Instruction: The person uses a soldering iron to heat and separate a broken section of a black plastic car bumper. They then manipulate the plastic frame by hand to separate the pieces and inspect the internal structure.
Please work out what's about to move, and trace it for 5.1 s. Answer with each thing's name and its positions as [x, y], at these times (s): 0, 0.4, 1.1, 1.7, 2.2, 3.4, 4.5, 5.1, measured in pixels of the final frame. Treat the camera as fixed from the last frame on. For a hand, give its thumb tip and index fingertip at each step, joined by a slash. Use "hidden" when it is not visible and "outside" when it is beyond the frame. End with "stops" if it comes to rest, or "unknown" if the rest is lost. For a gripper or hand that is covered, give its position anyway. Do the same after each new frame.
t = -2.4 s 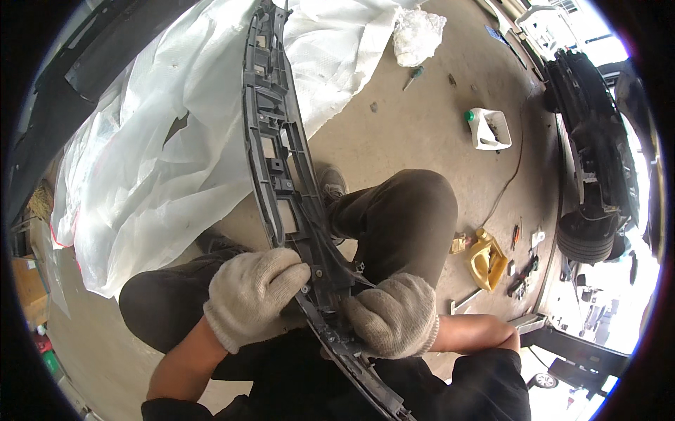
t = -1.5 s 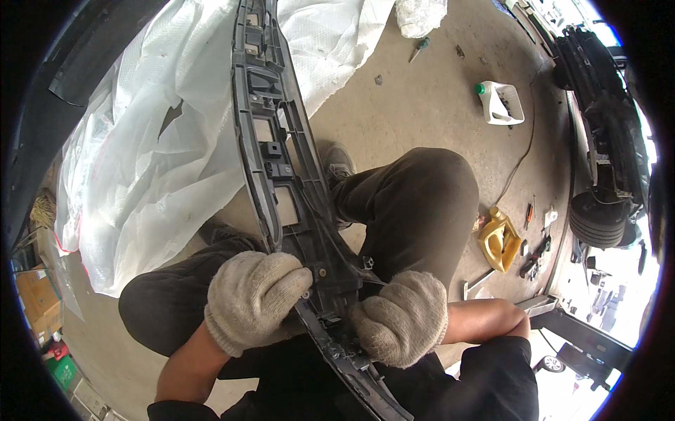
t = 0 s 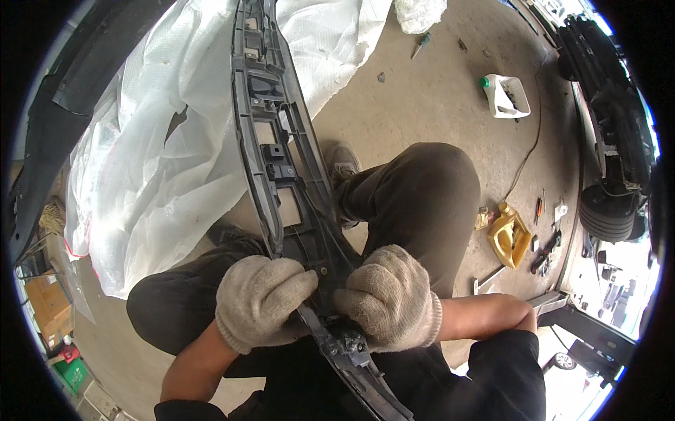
black plastic bumper frame with chrome trim: [316, 247] [316, 249] [302, 248] [285, 241] [282, 257] [153, 212] [104, 331] [101, 330]
left hand: [304, 316]/[316, 278] [307, 315]/[315, 278] [333, 317]/[324, 276] [339, 308]/[320, 279] [348, 333]/[332, 306] [159, 262]/[121, 236] unknown
right hand: [353, 327]/[341, 303] [349, 329]/[337, 304] [355, 362]/[347, 316] [381, 386]/[371, 335] [374, 394]/[363, 350] [183, 196]/[179, 150] [153, 305]/[95, 280] [155, 312]/[108, 255]

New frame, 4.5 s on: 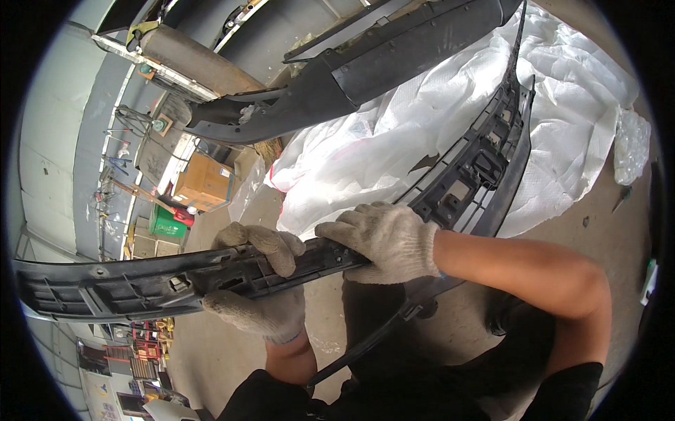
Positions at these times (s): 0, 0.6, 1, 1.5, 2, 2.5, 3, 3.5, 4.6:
black plastic bumper frame with chrome trim: [327, 258] [326, 256] [334, 256] [327, 257] [298, 270] [300, 272] [335, 253] [328, 254] [334, 251]
left hand: [203, 314]/[232, 226] [239, 302]/[253, 214] [242, 300]/[272, 214] [222, 325]/[254, 210] [226, 331]/[251, 218] [222, 324]/[254, 211] [223, 327]/[258, 214] [245, 316]/[271, 212] [245, 311]/[268, 211]
right hand: [356, 272]/[328, 225] [356, 276]/[352, 221] [357, 276]/[372, 232] [357, 279]/[375, 245] [334, 260]/[343, 246] [344, 269]/[347, 252] [376, 281]/[386, 243] [365, 271]/[379, 245] [360, 269]/[367, 214]

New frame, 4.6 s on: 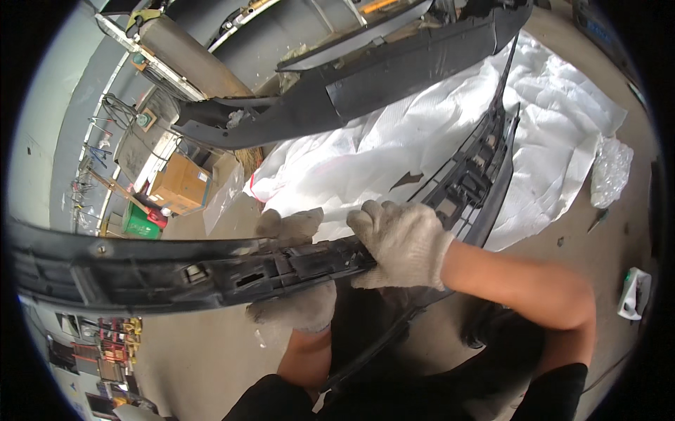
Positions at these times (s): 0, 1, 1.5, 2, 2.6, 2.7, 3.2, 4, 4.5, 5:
black plastic bumper frame with chrome trim: [337, 258] [511, 318] [507, 324] [509, 325] [515, 325] [518, 324] [528, 329] [515, 326] [519, 324] [527, 321]
left hand: [245, 320]/[270, 212] [499, 323]/[511, 271] [492, 360]/[510, 292] [498, 361]/[512, 295] [503, 354]/[508, 297] [505, 352]/[512, 297] [518, 342]/[535, 284] [506, 363]/[521, 295] [501, 362]/[528, 293] [498, 347]/[522, 302]
right hand: [358, 278]/[366, 223] [498, 348]/[514, 312] [502, 404]/[567, 341] outside/[571, 360] outside/[598, 355] outside/[606, 356] unknown

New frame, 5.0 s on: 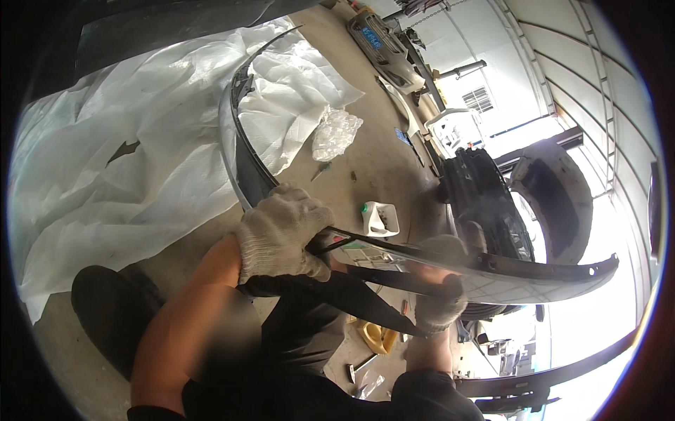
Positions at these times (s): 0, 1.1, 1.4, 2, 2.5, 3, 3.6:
black plastic bumper frame with chrome trim: [337, 242] [342, 245] [340, 246] [336, 247] [337, 242] [342, 243] [370, 193]
left hand: [323, 272]/[322, 232] [329, 275]/[328, 232] [325, 273]/[325, 238] [325, 264]/[325, 235] [330, 269]/[340, 223] [334, 263]/[336, 221] [375, 191]/[359, 183]
right hand: [451, 280]/[444, 241] [384, 286]/[387, 245] [381, 288]/[374, 256] [356, 283]/[344, 264] [399, 293]/[399, 258] [410, 290]/[403, 256] [455, 218]/[432, 220]

